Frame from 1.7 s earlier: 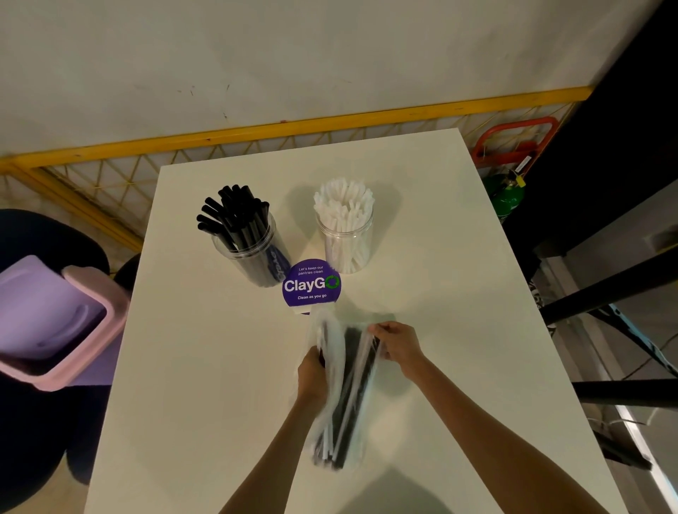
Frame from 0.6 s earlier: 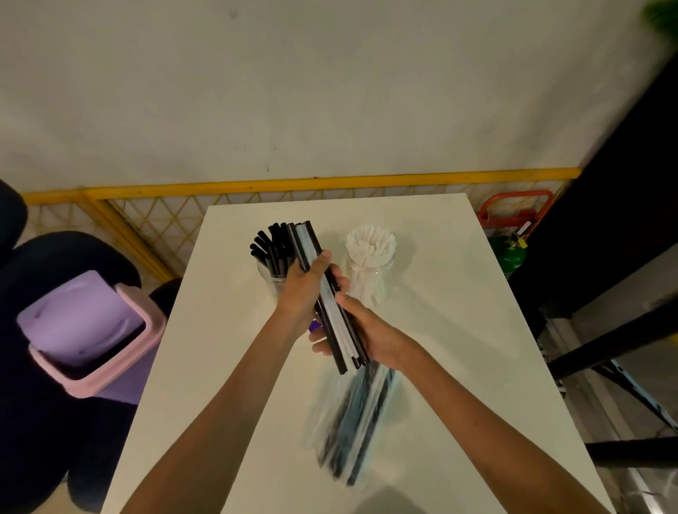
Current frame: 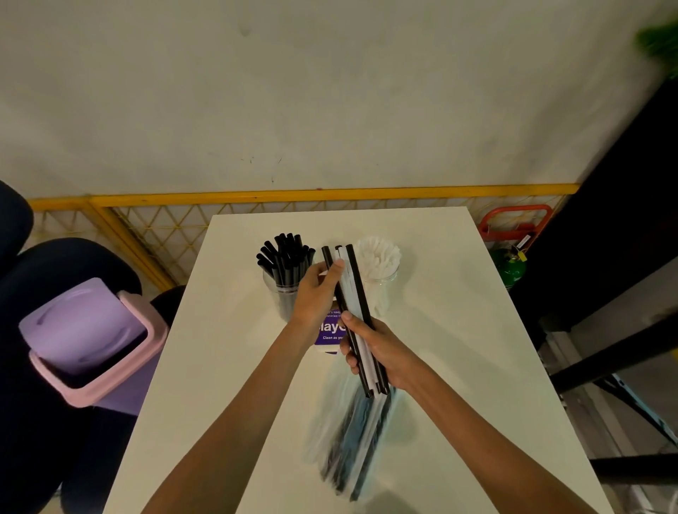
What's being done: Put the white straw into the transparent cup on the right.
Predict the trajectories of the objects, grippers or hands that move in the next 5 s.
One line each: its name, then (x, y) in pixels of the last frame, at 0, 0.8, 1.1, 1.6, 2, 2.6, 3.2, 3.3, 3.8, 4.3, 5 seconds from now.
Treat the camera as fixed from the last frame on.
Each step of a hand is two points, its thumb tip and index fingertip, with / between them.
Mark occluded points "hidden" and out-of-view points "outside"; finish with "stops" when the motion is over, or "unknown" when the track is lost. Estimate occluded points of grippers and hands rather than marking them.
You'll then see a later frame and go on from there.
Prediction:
bundle of black and white straws: (356, 320) (346, 301) (347, 296) (349, 299) (362, 296) (397, 301) (427, 295) (431, 293) (434, 286) (431, 290) (407, 290)
single black straw: (345, 318) (243, 192) (269, 223) hidden hidden hidden hidden hidden hidden hidden hidden
small bunch of white straws: hidden hidden hidden hidden (351, 288) (382, 299) (348, 202) (347, 185) (373, 227) hidden hidden
left hand: (341, 261)/(342, 266) (220, 158)/(199, 144) (260, 195)/(245, 164) (281, 251)/(280, 252) (344, 250)/(337, 249) (376, 263)/(374, 272) (328, 173)/(333, 177) (330, 160)/(336, 164) (372, 215)/(367, 211) (393, 238)/(386, 234) (395, 247)/(394, 251)
right hand: (339, 313)/(334, 329) (325, 296)/(321, 305) (328, 290)/(319, 297) (332, 293)/(322, 297) (347, 288)/(334, 292) (383, 291)/(367, 300) (407, 289)/(397, 293) (409, 286)/(400, 290) (415, 280)/(407, 283) (412, 283)/(405, 287) (405, 271)/(379, 282)

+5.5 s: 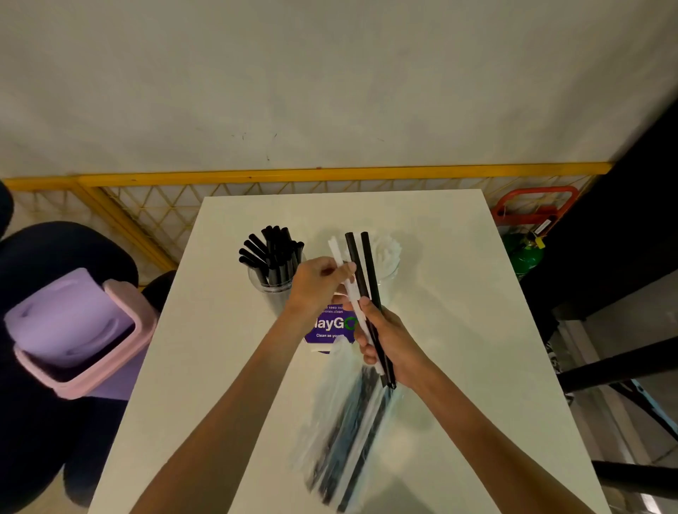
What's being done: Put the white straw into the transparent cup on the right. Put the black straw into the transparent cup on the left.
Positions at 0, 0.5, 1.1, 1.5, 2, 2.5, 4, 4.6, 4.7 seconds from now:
bundle of black and white straws: (371, 309) (415, 306) (424, 299) (428, 299) (374, 296) (290, 275) hidden hidden hidden
thin bunch of white straws: (355, 302) (342, 169) (379, 227) hidden hidden hidden hidden hidden hidden
left hand: (352, 265)/(352, 275) (337, 143)/(304, 94) (380, 217)/(384, 194) (399, 254)/(388, 236) (354, 240)/(365, 243) (273, 233)/(256, 201) (272, 259)/(267, 237) (313, 368)/(326, 365) (316, 389)/(329, 392)
right hand: (357, 299)/(348, 314) (403, 289)/(384, 298) (414, 283)/(393, 291) (417, 282)/(396, 291) (357, 292)/(341, 299) (279, 296)/(278, 302) (318, 288)/(312, 293) (388, 343)/(384, 343) (397, 361)/(396, 363)

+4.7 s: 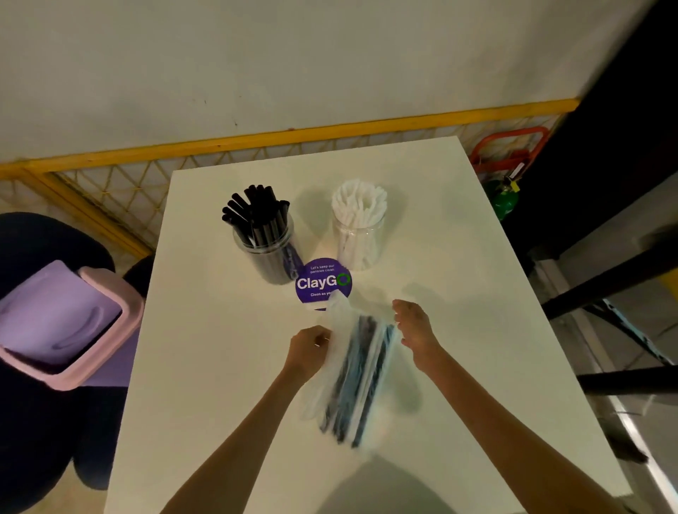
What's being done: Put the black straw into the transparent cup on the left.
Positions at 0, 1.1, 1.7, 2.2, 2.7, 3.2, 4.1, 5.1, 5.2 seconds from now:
bundle of black and white straws: hidden hidden hidden (344, 376) (340, 379) (294, 307) (345, 270) (424, 235) (427, 232)
small bunch of white straws: hidden hidden hidden hidden hidden hidden hidden (333, 136) (331, 116)
left hand: (317, 343)/(330, 344) (359, 336)/(362, 342) (348, 323)/(352, 323) (345, 342)/(358, 350) (345, 339)/(354, 341) (298, 271)/(303, 277) (344, 219)/(350, 225) (315, 91)/(310, 93) (315, 73)/(310, 73)
right hand: (393, 305)/(393, 306) (389, 301)/(382, 319) (378, 307)/(383, 306) (380, 314)/(382, 320) (364, 319)/(365, 321) (389, 312)/(390, 306) (327, 270)/(325, 287) (403, 231)/(399, 243) (407, 228)/(404, 240)

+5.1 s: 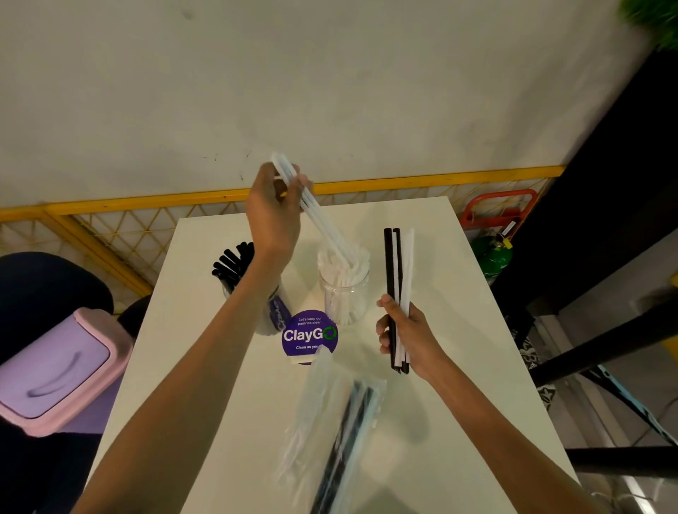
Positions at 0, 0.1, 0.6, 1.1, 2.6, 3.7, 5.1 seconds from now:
bundle of black and white straws: (399, 300) (403, 297) (403, 288) (399, 290) (365, 302) (370, 294) (403, 287)
small bunch of white straws: (314, 210) (312, 193) (345, 217) hidden hidden hidden hidden
small bunch of white straws: hidden hidden hidden hidden (354, 287) (301, 236) (343, 240)
left hand: (298, 172)/(294, 173) (298, 159)/(294, 158) (348, 197)/(337, 176) (365, 250)/(361, 245) (355, 270)/(344, 286) (292, 211)/(292, 210) (354, 224)/(353, 226)
right hand: (380, 295)/(376, 307) (384, 292)/(381, 303) (387, 285)/(383, 296) (382, 285)/(376, 297) (344, 309)/(355, 316) (356, 290)/(351, 303) (389, 282)/(383, 294)

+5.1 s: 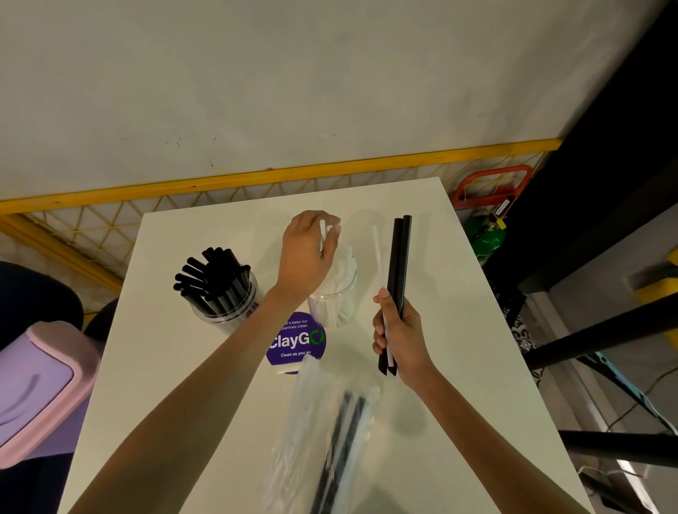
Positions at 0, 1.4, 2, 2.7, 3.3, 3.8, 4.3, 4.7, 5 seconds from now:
bundle of black and white straws: (395, 295) (395, 296) (370, 291) (377, 298) (381, 295) (386, 297) (339, 295) (247, 310) (120, 230)
single white straw: (382, 291) (383, 291) (356, 289) (306, 207) hidden hidden hidden hidden hidden
left hand: (336, 224)/(336, 223) (358, 273)/(343, 237) (349, 246)/(334, 216) (309, 177)/(298, 137) (324, 248)/(319, 220) (345, 267)/(332, 240) (310, 244)/(307, 228) (233, 257)/(222, 233) (90, 191)/(9, 129)
right hand: (379, 289)/(372, 304) (378, 289)/(370, 296) (353, 288)/(341, 293) (362, 290)/(348, 296) (367, 286)/(352, 291) (370, 288)/(356, 293) (329, 286)/(307, 299) (235, 314)/(221, 330) (263, 297)/(241, 318)

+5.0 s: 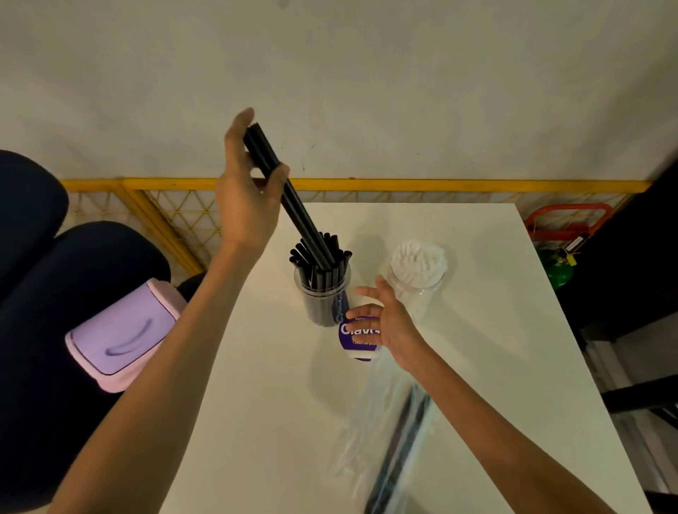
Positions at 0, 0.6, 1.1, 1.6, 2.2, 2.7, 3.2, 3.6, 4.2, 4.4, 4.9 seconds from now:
clear plastic straw bag: (381, 435) (381, 435) (381, 435) (381, 435) (381, 435) (398, 441) (395, 437) (393, 437) (399, 440) (398, 437) (389, 434)
bundle of black and white straws: (291, 199) (303, 222) hidden hidden hidden hidden hidden hidden hidden hidden hidden
bundle of black and white straws: (398, 450) (398, 450) (398, 450) (398, 450) (398, 450) (398, 450) (400, 454) (393, 449) (384, 446) (369, 439) (347, 371)
left hand: (281, 166)/(247, 115) (300, 213)/(289, 174) (315, 256)/(309, 240) (324, 258)/(311, 237) (357, 393)/(367, 394) (401, 416)/(400, 423) (406, 410)/(403, 407) (398, 409)/(409, 419) (396, 410)/(408, 418) (378, 408)/(388, 413) (361, 339)/(365, 352)
right hand: (374, 276)/(350, 291) (375, 280)/(356, 290) (374, 286)/(357, 295) (380, 289)/(364, 299) (447, 386)/(442, 388) (444, 396)/(438, 403) (435, 398)/(427, 402) (435, 393)/(426, 397) (423, 385)/(426, 389) (425, 383)/(429, 390) (436, 392)/(443, 382)

